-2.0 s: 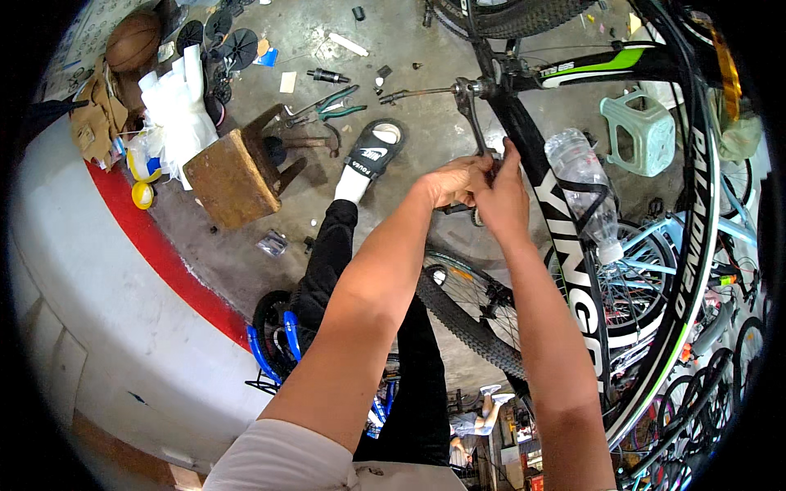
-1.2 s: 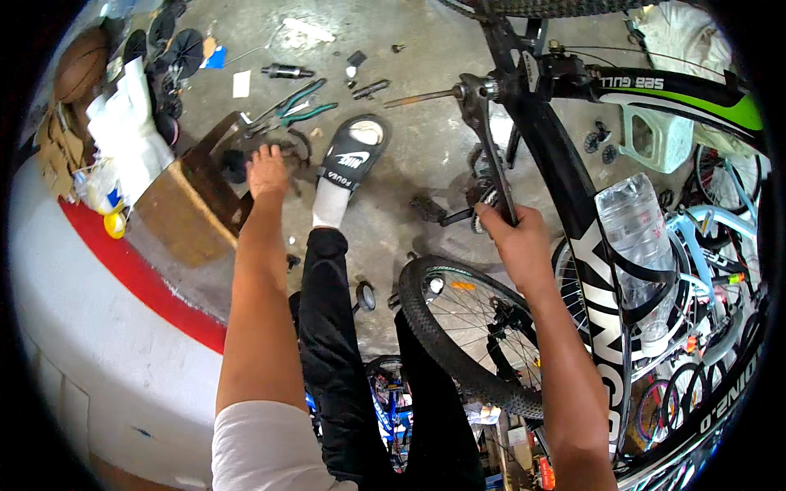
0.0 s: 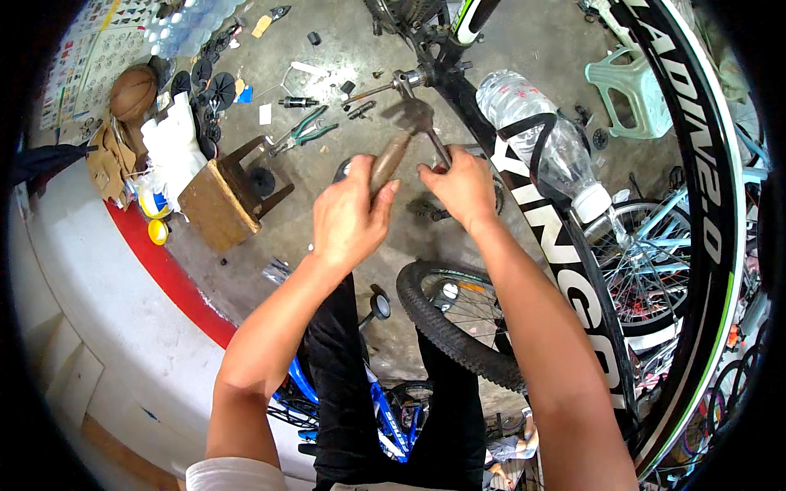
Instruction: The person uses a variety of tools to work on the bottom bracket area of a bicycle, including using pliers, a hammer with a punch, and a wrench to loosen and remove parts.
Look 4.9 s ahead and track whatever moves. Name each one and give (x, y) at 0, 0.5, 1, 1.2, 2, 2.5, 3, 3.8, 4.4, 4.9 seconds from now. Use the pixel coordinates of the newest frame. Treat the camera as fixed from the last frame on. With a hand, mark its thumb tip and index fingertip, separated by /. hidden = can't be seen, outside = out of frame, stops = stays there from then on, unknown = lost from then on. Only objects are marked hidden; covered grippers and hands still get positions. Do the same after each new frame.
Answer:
claw hammer with wooden handle: (392, 155) (387, 138) (377, 107) (403, 161) (273, 137) (413, 162) (407, 157) (374, 203) (396, 156) (375, 130)
left hand: (393, 181)/(374, 160) (391, 178)/(363, 153) (378, 174)/(348, 154) (395, 192)/(374, 180) (383, 163)/(356, 137) (407, 169)/(381, 154) (403, 183)/(380, 180) (382, 223)/(362, 220) (398, 182)/(367, 173) (388, 163)/(355, 153)
right hand: (421, 169)/(443, 167) (424, 171)/(444, 166) (424, 172)/(446, 161) (423, 171)/(448, 157) (421, 171)/(445, 158) (420, 177)/(443, 162) (417, 168)/(434, 166) (431, 170)/(448, 180) (436, 181)/(449, 173) (429, 176)/(448, 180)

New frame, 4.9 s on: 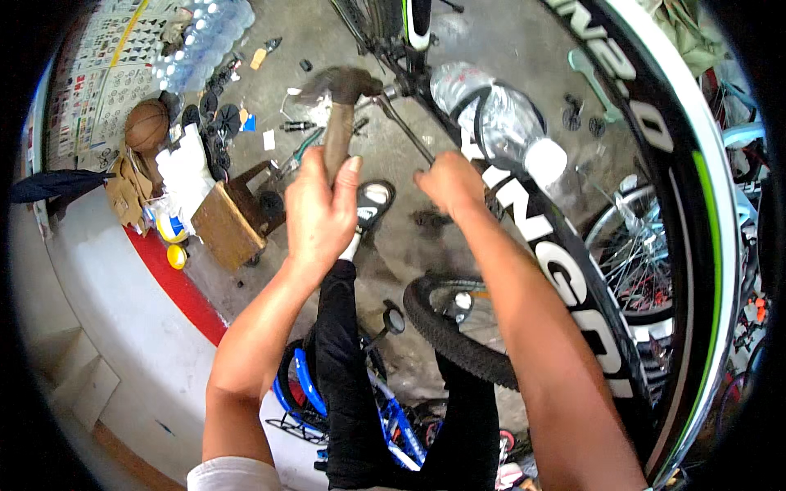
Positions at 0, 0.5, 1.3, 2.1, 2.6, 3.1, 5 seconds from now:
claw hammer with wooden handle: (339, 130) (346, 130) (386, 169) (174, 121) (375, 173) (377, 186) (163, 80)
large adjustable wrench: (409, 134) (409, 137) (406, 136) (407, 135) (417, 149) (419, 148) (409, 139)
left hand: (355, 159)/(330, 156) (355, 161)/(329, 164) (369, 188)/(349, 188) (292, 172)/(284, 158) (384, 199)/(363, 194) (386, 210)/(368, 206) (255, 144)/(266, 147)
right hand: (415, 178)/(436, 181) (418, 178)/(435, 193) (418, 176)/(434, 189) (413, 176)/(433, 189) (411, 178)/(431, 183) (425, 190)/(438, 197) (419, 183)/(430, 189)

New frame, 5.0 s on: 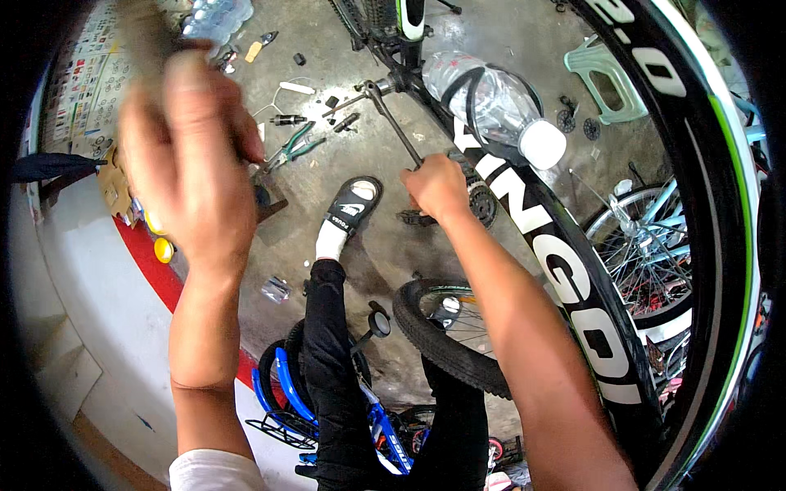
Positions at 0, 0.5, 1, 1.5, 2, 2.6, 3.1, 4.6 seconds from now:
claw hammer with wooden handle: (147, 43) (113, 96) (125, 132) (307, 143) (375, 155) (294, 201) (288, 187) hidden
large adjustable wrench: (398, 130) (396, 127) (394, 124) (395, 125) (398, 130) (415, 129) (439, 147) (424, 167)
left hand: (228, 109)/(241, 116) (238, 110)/(252, 117) (297, 137)/(300, 139) (338, 167)/(317, 154) (350, 156)/(330, 152) (297, 207)/(289, 210) (287, 206)/(281, 199) (189, 138)/(184, 143)
right hand: (406, 175)/(418, 183) (404, 173)/(419, 176) (403, 168)/(419, 170) (405, 169)/(422, 169) (403, 169)/(420, 167) (419, 164)/(435, 170) (441, 176)/(458, 193) (434, 196)/(442, 203)

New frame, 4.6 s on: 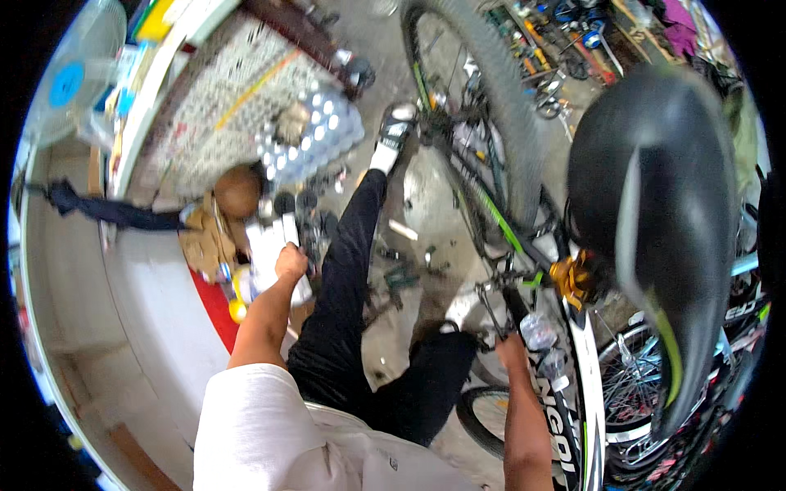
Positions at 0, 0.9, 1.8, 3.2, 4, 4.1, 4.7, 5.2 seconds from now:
large adjustable wrench: (491, 314) (486, 304) (490, 313) (421, 260) (465, 251) stops
left hand: (304, 250)/(296, 250) (369, 250)/(364, 242) (402, 287)/(406, 284) (437, 274)/(426, 256) (460, 263)/(461, 250) stops
right hand: (495, 338)/(499, 340) (484, 331)/(500, 324) (489, 339)/(502, 336) (489, 334)/(500, 330) (498, 325)/(512, 321) (498, 325)/(512, 321) (499, 327)/(511, 324) (497, 334)/(508, 328)

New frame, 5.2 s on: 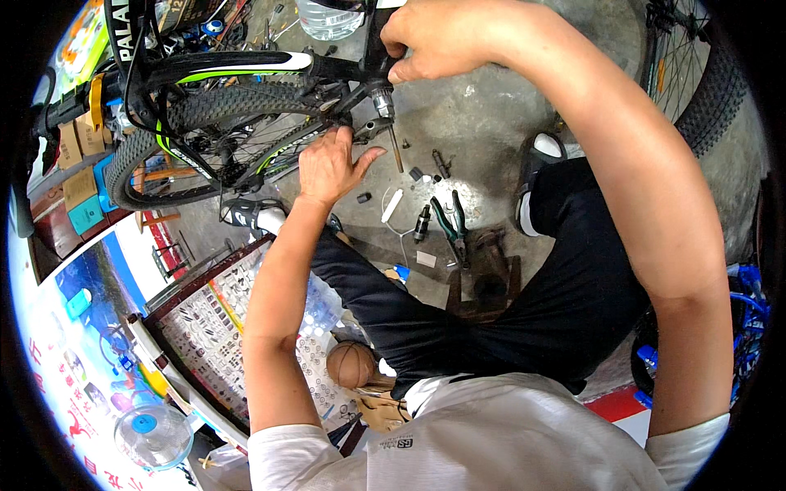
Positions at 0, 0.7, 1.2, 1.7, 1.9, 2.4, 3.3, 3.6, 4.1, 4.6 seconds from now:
large adjustable wrench: (348, 137) (350, 141) (354, 140) (355, 139) (354, 138) (353, 144) (368, 143) (369, 142) (373, 140) (377, 140)
left hand: (367, 142)/(344, 144) (368, 144)/(346, 145) (371, 141)/(350, 142) (377, 139)/(354, 143) (380, 138)/(356, 143) (385, 136)/(362, 142) (394, 132)/(377, 138) (396, 133)/(381, 136) stops
right hand: (402, 77)/(414, 57) (402, 72)/(414, 53) (412, 72)/(426, 57) (439, 93)/(459, 73) (446, 91)/(461, 70) (405, 175)/(442, 175) (402, 164)/(420, 181) (405, 164)/(423, 184) (411, 166)/(428, 184) (409, 167)/(428, 177)

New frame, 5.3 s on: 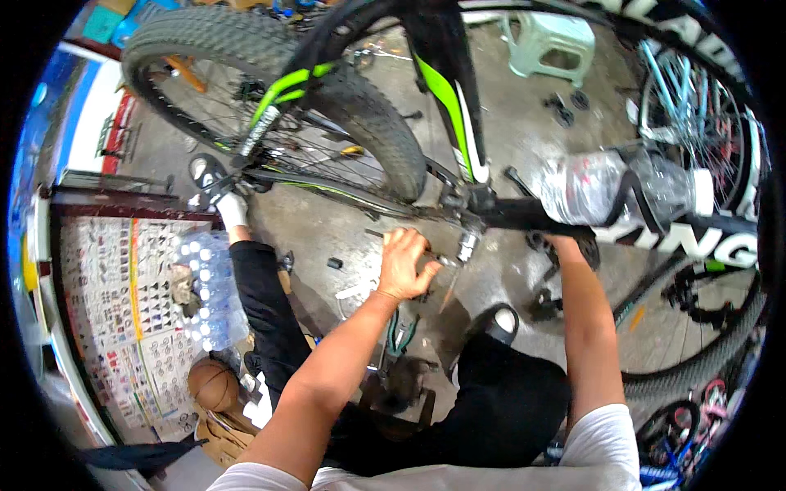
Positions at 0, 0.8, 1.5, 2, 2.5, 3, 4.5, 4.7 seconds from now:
large adjustable wrench: (410, 247) (413, 247) (411, 250) (412, 250) (411, 250) (410, 248) (409, 248) (428, 262)
black crank arm with pedal: (521, 185) (530, 190) (506, 188) (509, 175) (509, 182) (509, 181) (479, 182) (476, 182)
right hand: (519, 208)/(520, 198) (541, 199)/(536, 192) (510, 193)/(518, 178) (523, 193)/(528, 176) (515, 192)/(516, 176) (509, 191)/(510, 177) (461, 196)/(459, 184) (461, 200)/(458, 188)

